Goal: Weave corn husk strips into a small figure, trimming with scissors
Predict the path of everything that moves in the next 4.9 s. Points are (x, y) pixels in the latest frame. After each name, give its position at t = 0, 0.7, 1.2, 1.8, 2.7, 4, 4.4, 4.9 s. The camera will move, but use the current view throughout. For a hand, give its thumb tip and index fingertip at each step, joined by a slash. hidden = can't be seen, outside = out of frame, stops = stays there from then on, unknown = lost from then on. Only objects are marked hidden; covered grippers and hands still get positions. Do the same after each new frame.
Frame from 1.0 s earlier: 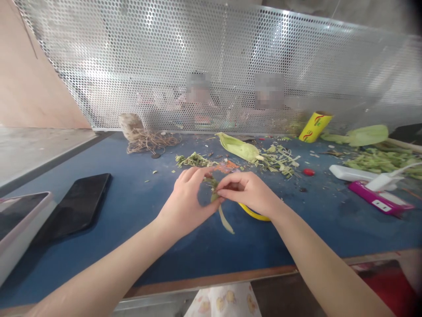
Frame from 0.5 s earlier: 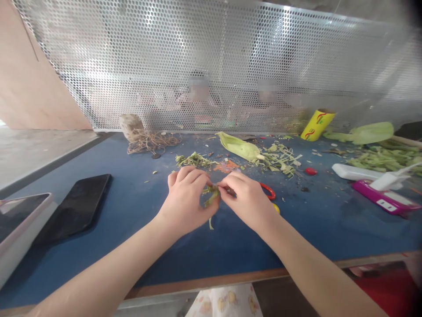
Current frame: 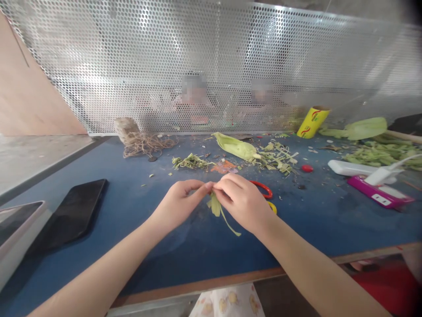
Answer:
woven green corn husk figure: (214, 199) (211, 193) (215, 192) (215, 193) (214, 200) (207, 208) (207, 205) (213, 194)
left hand: (211, 185)/(213, 196) (206, 187)/(204, 199) (212, 188)/(211, 192) (214, 192)/(217, 187) (214, 199)/(214, 192) unknown
right hand: (218, 189)/(217, 198) (219, 187)/(227, 196) (223, 190)/(227, 195) (222, 192)/(223, 194) (221, 188)/(225, 192) (219, 215)/(227, 219) (220, 212)/(228, 216) (225, 200)/(234, 205)

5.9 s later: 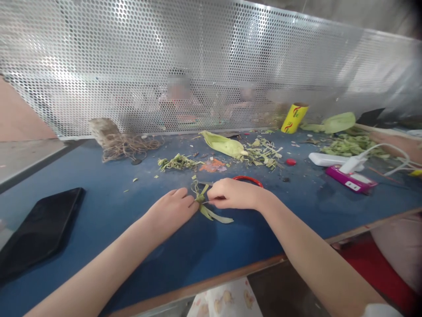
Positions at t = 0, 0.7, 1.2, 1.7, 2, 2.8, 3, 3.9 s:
left hand: (185, 206)/(188, 212) (178, 197)/(182, 202) (189, 196)/(190, 202) (191, 198)/(193, 199) (197, 200)/(196, 202) (197, 209)/(195, 199) (194, 202)/(196, 207) (195, 196)/(198, 176)
right hand: (216, 202)/(225, 206) (202, 186)/(203, 188) (200, 190)/(208, 189) (199, 196)/(198, 194) (201, 201)/(194, 201) (204, 196)/(199, 198) (203, 197)/(197, 200) (200, 195)/(199, 201)

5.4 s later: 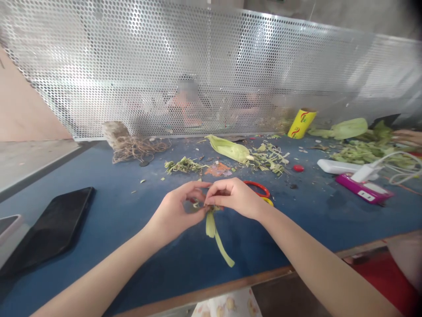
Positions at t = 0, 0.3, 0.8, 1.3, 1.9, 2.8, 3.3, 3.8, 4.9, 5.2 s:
woven green corn husk figure: (209, 210) (207, 210) (207, 210) (210, 209) (210, 202) (202, 200) (202, 202) (199, 198) (199, 204) (203, 205)
left hand: (208, 207)/(210, 188) (204, 205)/(206, 184) (199, 205)/(203, 184) (200, 206)/(214, 185) (205, 196)/(189, 170) (198, 193)/(191, 176) (200, 194)/(193, 176) (189, 192)/(185, 181) (198, 203)/(195, 213) (190, 209)/(193, 219)
right hand: (207, 202)/(207, 204) (210, 206)/(209, 206) (212, 204)/(214, 201) (215, 200)/(207, 200) (214, 195)/(208, 199) (207, 194)/(203, 188) (207, 197)/(207, 201) (215, 195)/(217, 201) (208, 202)/(214, 209) (211, 212)/(220, 219)

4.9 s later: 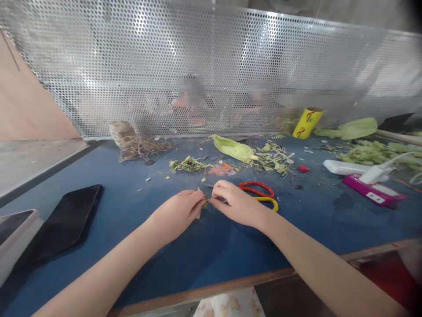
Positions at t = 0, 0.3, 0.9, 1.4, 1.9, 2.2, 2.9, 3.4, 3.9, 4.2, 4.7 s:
woven green corn husk figure: (203, 203) (208, 203) (208, 204) (207, 202) (200, 216) (200, 215) (201, 207) (204, 210) (202, 216) (205, 216) (206, 210)
left hand: (203, 201)/(200, 212) (195, 207)/(198, 217) (184, 201)/(197, 214) (196, 198)/(197, 206) (209, 204)/(199, 207) (205, 202)/(201, 203) (201, 192)/(206, 183) (200, 200)/(212, 189) (199, 201)/(214, 193) (203, 204)/(211, 199) (199, 196)/(200, 199)
right hand: (212, 201)/(219, 207) (215, 211)/(225, 217) (220, 209)/(231, 216) (214, 198)/(222, 206) (209, 200)/(210, 204) (207, 197)/(208, 204) (209, 201)/(206, 192) (213, 195)/(207, 196) (214, 203)/(204, 196) (212, 202)/(207, 178) (217, 195)/(213, 183)

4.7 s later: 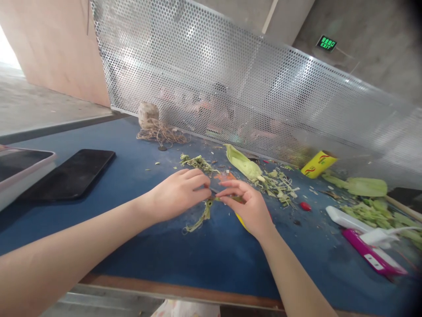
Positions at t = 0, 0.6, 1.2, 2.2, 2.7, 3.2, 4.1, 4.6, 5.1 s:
woven green corn husk figure: (207, 210) (208, 214) (208, 209) (202, 199) (200, 198) (198, 204) (198, 210) (195, 211) (200, 204)
scissors with red and yellow handles: (240, 206) (240, 206) (240, 206) (238, 207) (249, 205) (230, 210) (227, 209) (225, 207) (228, 209)
left hand: (206, 193)/(204, 197) (210, 198)/(221, 194) (210, 197)/(214, 197) (198, 186)/(201, 190) (196, 186)/(196, 191) (195, 188)/(196, 190) (202, 193)/(199, 197) (203, 194)/(199, 196) (199, 187)/(203, 193)
right hand: (222, 198)/(221, 186) (220, 201)/(218, 185) (224, 197)/(223, 182) (255, 219)/(248, 211) (252, 214)/(257, 201) (234, 222)/(241, 207) (232, 221)/(237, 208) (227, 221)/(234, 209) (228, 223)/(237, 211)

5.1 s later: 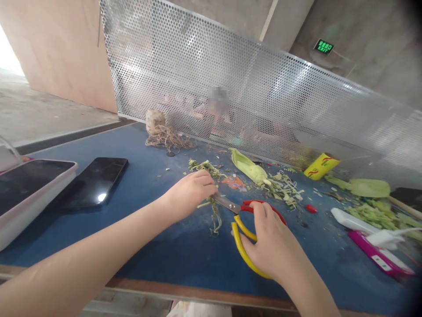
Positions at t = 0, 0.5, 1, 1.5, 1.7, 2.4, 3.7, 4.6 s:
woven green corn husk figure: (214, 208) (215, 206) (215, 209) (214, 210) (214, 209) (213, 217) (222, 199) (228, 177)
scissors with red and yellow handles: (241, 212) (240, 210) (240, 211) (241, 213) (240, 212) (245, 204) (248, 208) (248, 208)
left hand: (213, 192)/(216, 197) (218, 194)/(223, 194) (217, 195)/(227, 192) (216, 193)/(227, 191) (216, 194)/(227, 193) (216, 185)/(218, 186) (210, 194)/(214, 197) (210, 164)/(216, 171)
right hand: (241, 226)/(249, 214) (241, 225)/(249, 213) (238, 226)/(249, 219) (238, 228)/(250, 220) (237, 227)/(249, 218) (246, 213)/(257, 211) (275, 172)/(276, 165) (236, 178)/(234, 182)

